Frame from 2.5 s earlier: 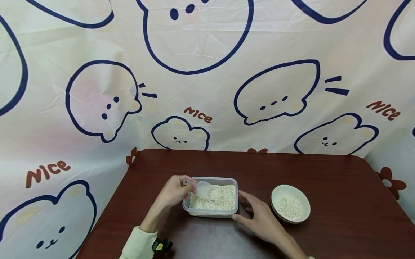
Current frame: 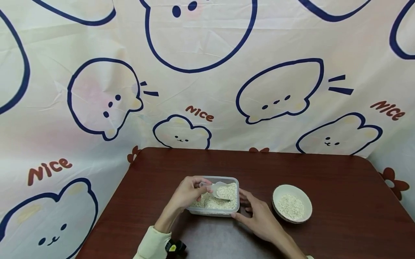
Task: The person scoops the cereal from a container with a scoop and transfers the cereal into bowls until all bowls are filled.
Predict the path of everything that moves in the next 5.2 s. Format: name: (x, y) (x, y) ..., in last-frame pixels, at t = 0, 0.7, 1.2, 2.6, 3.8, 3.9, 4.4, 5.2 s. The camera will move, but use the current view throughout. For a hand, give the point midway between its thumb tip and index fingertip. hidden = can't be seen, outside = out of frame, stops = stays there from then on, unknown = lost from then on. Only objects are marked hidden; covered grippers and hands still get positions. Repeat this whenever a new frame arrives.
translucent plastic scoop: (218, 190) (215, 189) (206, 187) (223, 181) (257, 185) (260, 185) (272, 188) (276, 188)
left hand: (207, 187) (202, 186) (189, 185) (205, 177) (239, 178) (242, 179) (255, 181) (266, 181)
right hand: (229, 200) (229, 200) (229, 200) (255, 197) (298, 199) (299, 199) (301, 205) (301, 209)

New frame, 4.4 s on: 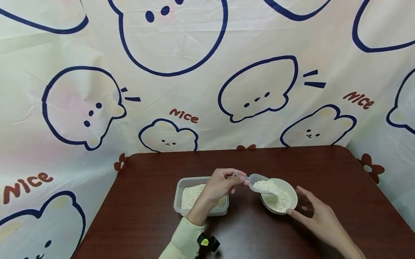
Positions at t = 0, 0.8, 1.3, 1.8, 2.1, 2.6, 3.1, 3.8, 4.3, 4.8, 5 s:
translucent plastic scoop: (257, 183) (261, 183) (258, 180) (246, 176) (231, 173) (200, 177) (182, 181) (177, 185) (182, 194) (195, 198) (198, 198)
left hand: (241, 177) (251, 177) (248, 175) (231, 170) (213, 169) (184, 174) (165, 178) (162, 180) (170, 188) (182, 196) (187, 196)
right hand: (286, 197) (286, 201) (286, 200) (289, 196) (286, 193) (272, 191) (250, 192) (226, 199) (220, 200) stops

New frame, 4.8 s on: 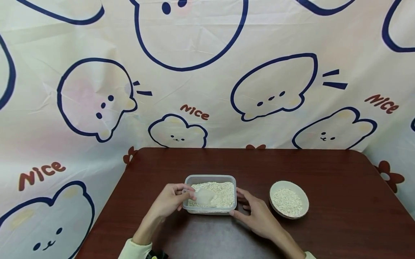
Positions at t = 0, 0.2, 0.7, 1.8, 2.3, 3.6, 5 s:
translucent plastic scoop: (203, 196) (206, 196) (212, 196) (209, 195) (202, 192) (221, 178) (269, 186)
left hand: (190, 193) (195, 194) (202, 196) (194, 192) (186, 190) (202, 175) (253, 178)
right hand: (227, 199) (227, 199) (227, 199) (227, 199) (229, 199) (255, 195) (298, 201)

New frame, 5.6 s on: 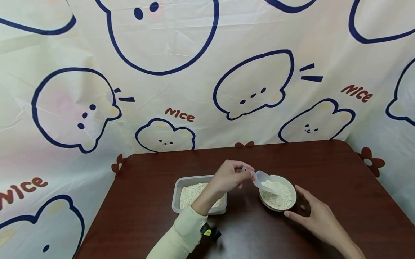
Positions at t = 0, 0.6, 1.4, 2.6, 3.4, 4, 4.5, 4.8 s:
translucent plastic scoop: (262, 180) (257, 177) (243, 175) (186, 180) (176, 185) (184, 193) (201, 191) (205, 191)
left hand: (250, 174) (245, 172) (226, 170) (170, 177) (160, 182) (172, 190) (188, 190) (195, 190)
right hand: (285, 198) (285, 198) (287, 194) (253, 189) (225, 199) (220, 200) (217, 199) (217, 198)

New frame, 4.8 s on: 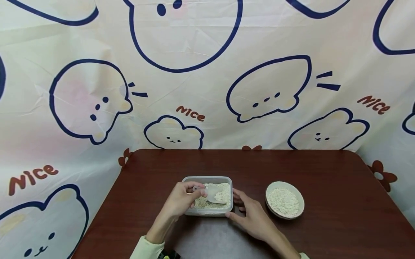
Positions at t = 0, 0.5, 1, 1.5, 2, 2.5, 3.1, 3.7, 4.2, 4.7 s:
translucent plastic scoop: (212, 192) (209, 192) (203, 192) (200, 191) (202, 190) (207, 188) (230, 186) (258, 184) (270, 186) (269, 184)
left hand: (202, 191) (195, 190) (188, 189) (184, 188) (185, 187) (189, 184) (214, 181) (241, 178) (258, 179) (258, 179)
right hand: (223, 200) (223, 201) (224, 200) (225, 200) (226, 200) (234, 200) (270, 196) (292, 198) (293, 203) (292, 204)

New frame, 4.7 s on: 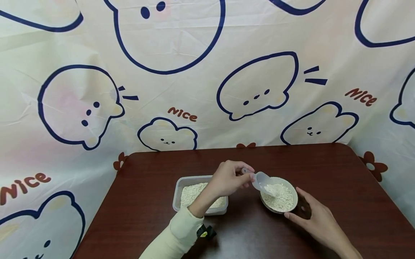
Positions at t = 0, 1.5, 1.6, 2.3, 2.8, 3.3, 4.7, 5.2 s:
translucent plastic scoop: (261, 181) (210, 173) (205, 173) (183, 179) (180, 181) (182, 183) (207, 187) (208, 188)
left hand: (251, 176) (191, 170) (187, 171) (167, 176) (165, 178) (169, 180) (195, 186) (196, 186)
right hand: (286, 199) (275, 190) (273, 190) (245, 193) (228, 197) (222, 199) (218, 198) (218, 198)

